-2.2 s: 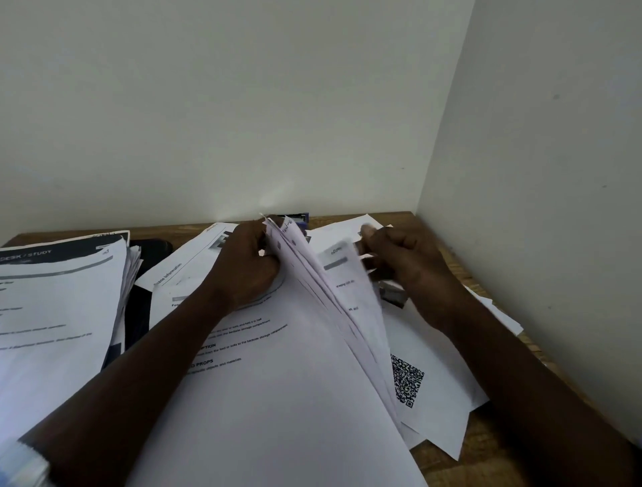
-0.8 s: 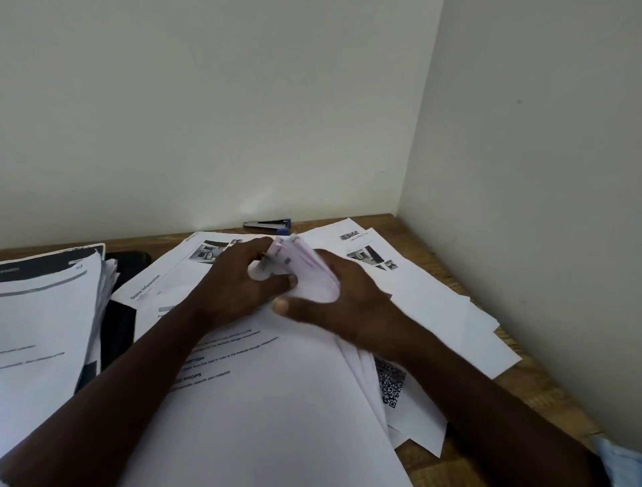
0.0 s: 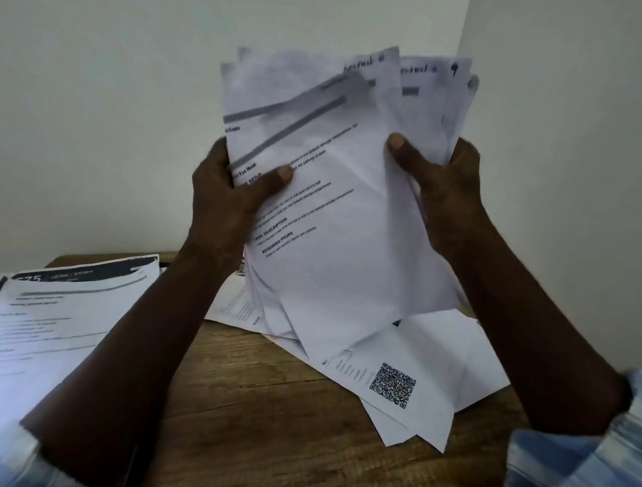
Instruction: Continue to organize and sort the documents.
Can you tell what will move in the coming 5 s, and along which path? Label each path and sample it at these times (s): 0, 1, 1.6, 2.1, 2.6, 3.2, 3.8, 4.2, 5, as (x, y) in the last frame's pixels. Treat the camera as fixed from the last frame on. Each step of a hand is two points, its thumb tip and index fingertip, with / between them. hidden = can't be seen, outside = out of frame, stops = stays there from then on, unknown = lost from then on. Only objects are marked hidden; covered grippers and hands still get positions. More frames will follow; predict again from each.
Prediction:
stack of text documents: (336, 206) (335, 230) (349, 215) (337, 289) (326, 375) (319, 389) (316, 367) (318, 362) (320, 362)
small blue and metal stapler: (296, 247) (296, 247) (296, 247) (296, 247) (296, 247) (296, 247) (306, 249) (292, 252) (295, 269)
left hand: (290, 177)/(260, 150) (285, 235)/(271, 209) (279, 228)/(269, 212) (278, 284)/(285, 256) (288, 340)/(280, 313) (318, 285)/(302, 274) (302, 251)/(297, 246) (288, 250)/(288, 256) (291, 264)/(293, 273)
right hand: (395, 141)/(404, 127) (388, 237)/(400, 225) (406, 240)/(410, 233) (391, 220)/(432, 179) (318, 241)/(335, 270) (321, 273)/(322, 271) (320, 270)/(319, 265) (323, 265)/(323, 263) (305, 273)/(315, 271)

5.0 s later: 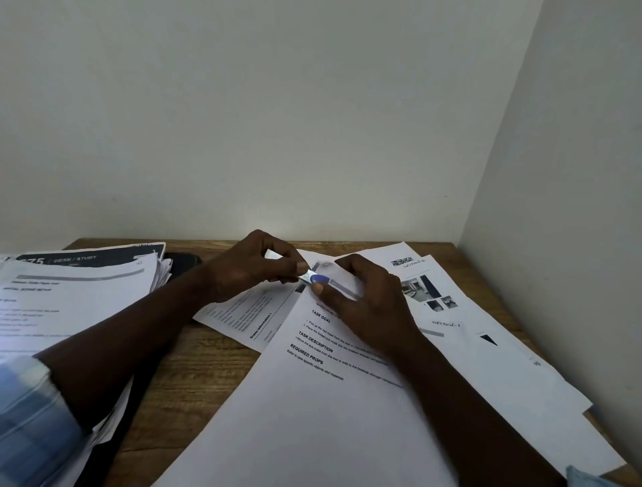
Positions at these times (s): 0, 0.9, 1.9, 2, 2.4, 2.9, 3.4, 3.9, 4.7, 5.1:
stack of text documents: (321, 397) (325, 403) outside hidden outside outside stops
small blue and metal stapler: (304, 274) (336, 236) (326, 258) (325, 262) (318, 277) stops
sheet with photos and QR code: hidden hidden hidden hidden (305, 362) (305, 362) (323, 353) (353, 390) (305, 407) (271, 442)
sheet with photos and QR code: hidden hidden hidden hidden outside outside outside outside outside (374, 437)
left hand: (302, 265)/(304, 276) (332, 241)/(329, 237) (205, 294)/(212, 297) (105, 282)/(131, 275) outside (18, 309)/outside (314, 293)/(278, 268) (350, 335)/(334, 265) (275, 261)/(285, 251) (271, 274)/(280, 278)
right hand: (314, 280)/(330, 276) (327, 275)/(329, 284) (315, 254)/(335, 210) (270, 275)/(291, 222) (151, 395)/(160, 340) (191, 362)/(204, 321) (326, 278)/(341, 273) (377, 282)/(376, 271) (376, 285)/(372, 292) (403, 255)/(405, 262)

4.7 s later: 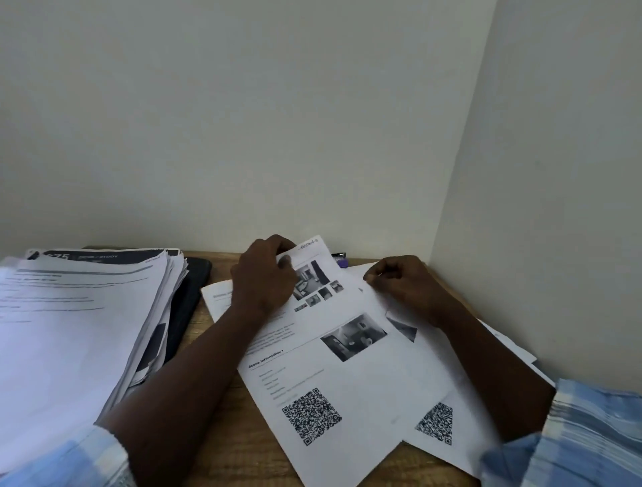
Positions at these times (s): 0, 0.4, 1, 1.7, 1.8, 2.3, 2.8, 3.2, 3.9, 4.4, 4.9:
sheet with photos and QR code: (321, 362) (298, 380) (306, 374) (307, 392) (308, 393) (314, 393) (326, 384) (328, 374) (245, 421) (241, 437) (243, 434)
sheet with photos and QR code: (421, 367) (393, 318) (396, 335) (450, 432) (455, 435) (471, 457) (461, 402) hidden hidden hidden hidden
sheet with photos and QR code: hidden (463, 408) (463, 408) (415, 349) (416, 348) (408, 349) (409, 299) (453, 209) (349, 388) (352, 396) (356, 394)
sheet with photos and QR code: hidden hidden hidden (359, 278) (359, 278) (359, 278) (359, 278) (359, 278) (359, 278) (415, 320) (420, 306)
left hand: (285, 258)/(294, 251) (286, 265)/(291, 272) (296, 266)/(298, 267) (304, 281)/(309, 282) (307, 281)/(311, 281) (310, 276)/(323, 264) (303, 284)/(313, 266) (300, 287)/(306, 270) (318, 286)/(304, 287) (299, 303)/(301, 296) (306, 283)/(309, 276)
right hand: (369, 279)/(367, 285) (389, 259)/(391, 263) (374, 277)/(375, 281) (381, 293)/(407, 283) (392, 288)/(406, 273) (383, 270)/(383, 272) (443, 230)/(445, 226) (527, 123)/(520, 129) (328, 297)/(344, 297) (399, 301)/(427, 290) (412, 269)/(405, 263)

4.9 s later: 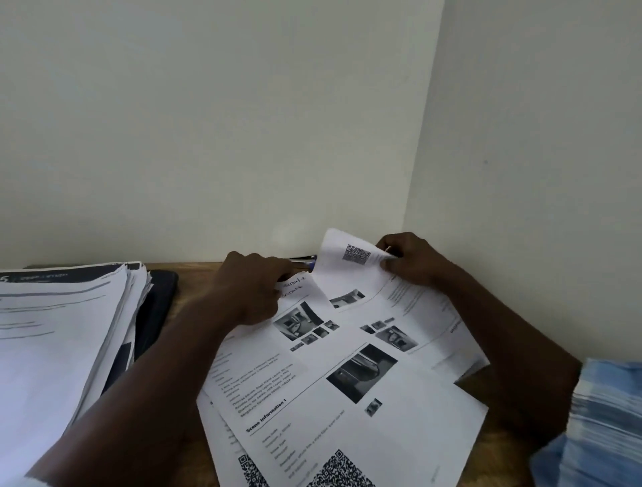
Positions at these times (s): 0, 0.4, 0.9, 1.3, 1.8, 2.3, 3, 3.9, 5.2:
sheet with photos and QR code: (226, 447) (233, 449) (232, 457) (235, 460) (218, 461) (218, 458) (221, 460) (220, 468) (203, 459)
sheet with photos and QR code: (336, 392) (343, 391) (342, 393) (344, 391) (341, 394) (337, 398) (348, 400) (357, 412) (349, 410)
sheet with photos and QR code: (391, 301) (365, 303) (396, 323) (392, 317) (374, 318) (355, 301) (349, 288) (346, 290) (347, 262)
left hand: (279, 287)/(282, 280) (287, 303)/(305, 276) (290, 299)/(306, 274) (285, 295)/(306, 269) (287, 296)/(306, 272) (281, 295)/(305, 273) (292, 294)/(302, 289) (307, 305)/(290, 296) (310, 279)/(328, 275)
right hand: (381, 266)/(374, 261) (338, 260)/(343, 232) (377, 309)/(376, 295) (378, 321)/(390, 284) (396, 311)/(392, 277) (381, 284)/(370, 275) (372, 269)/(380, 275) (360, 285)/(359, 269) (372, 261)/(371, 256)

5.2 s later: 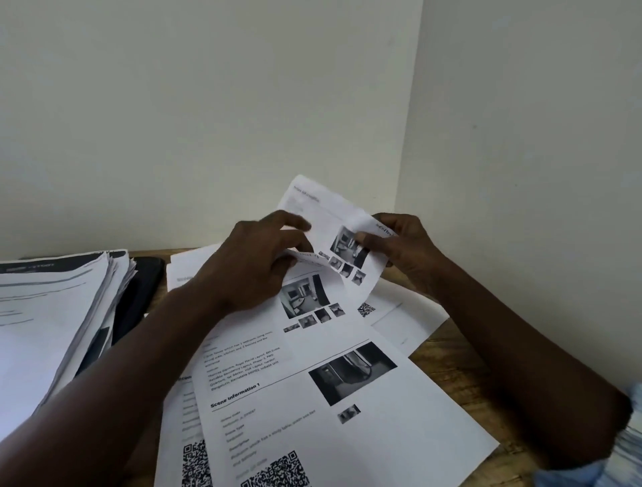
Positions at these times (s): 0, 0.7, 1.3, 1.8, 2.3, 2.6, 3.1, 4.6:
sheet with photos and QR code: (183, 437) (155, 435) (173, 427) (151, 419) (153, 424) (179, 425) (270, 396) (251, 424)
sheet with photos and QR code: (321, 387) (296, 374) (301, 368) (294, 376) (295, 376) (301, 365) (306, 327) (318, 420)
sheet with photos and QR code: (331, 241) (312, 259) (323, 256) (316, 257) (316, 256) (314, 249) (296, 236) (305, 232)
sheet with photos and QR code: (396, 311) (382, 312) (364, 236) (366, 184) (368, 178) (362, 166) (357, 173) (271, 319)
sheet with photos and QR code: hidden hidden (401, 311) (401, 311) (401, 311) (401, 311) (401, 311) (410, 323)
left hand: (289, 259)/(308, 254) (259, 254)/(267, 235) (256, 246)/(270, 236) (258, 250)/(268, 239) (259, 253)/(265, 241) (264, 255)/(266, 241) (238, 237)/(219, 218) (206, 259)/(207, 260)
right hand: (356, 239)/(355, 233) (341, 296)/(375, 279) (412, 216)/(411, 221) (434, 218)/(430, 212) (429, 216)/(427, 214) (414, 220)/(417, 214) (400, 222)/(393, 207) (383, 288)/(386, 266)

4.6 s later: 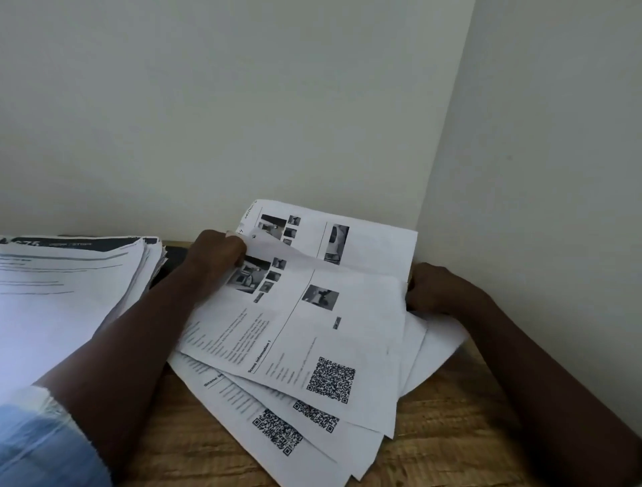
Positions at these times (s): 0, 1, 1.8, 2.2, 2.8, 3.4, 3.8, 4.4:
sheet with photos and QR code: (261, 422) hidden hidden hidden (236, 413) (231, 416) (234, 425) hidden
sheet with photos and QR code: (326, 427) hidden hidden hidden (272, 426) (274, 431) hidden hidden
sheet with photos and QR code: (331, 241) (364, 306) (371, 307) (367, 309) (455, 414) (457, 431) (446, 420) (390, 365)
sheet with photos and QR code: (296, 321) (307, 357) (299, 370) (296, 368) (331, 356) (330, 356) (321, 348) (280, 368)
sheet with photos and QR code: (431, 341) (438, 130) hidden hidden hidden hidden hidden hidden
left hand: (234, 255)/(236, 256) (271, 280)/(275, 260) (264, 275)/(266, 268) (281, 276)/(292, 270) (293, 273)/(298, 255) (291, 269)/(293, 260) (256, 263)/(271, 256) (278, 263)/(276, 270)
right hand: (402, 304)/(406, 283) (515, 114)/(512, 100) (388, 287)/(386, 289) (378, 296)/(387, 298) (329, 308)/(352, 290) (336, 284)/(339, 272) (355, 247)/(346, 270) (341, 287)/(350, 293)

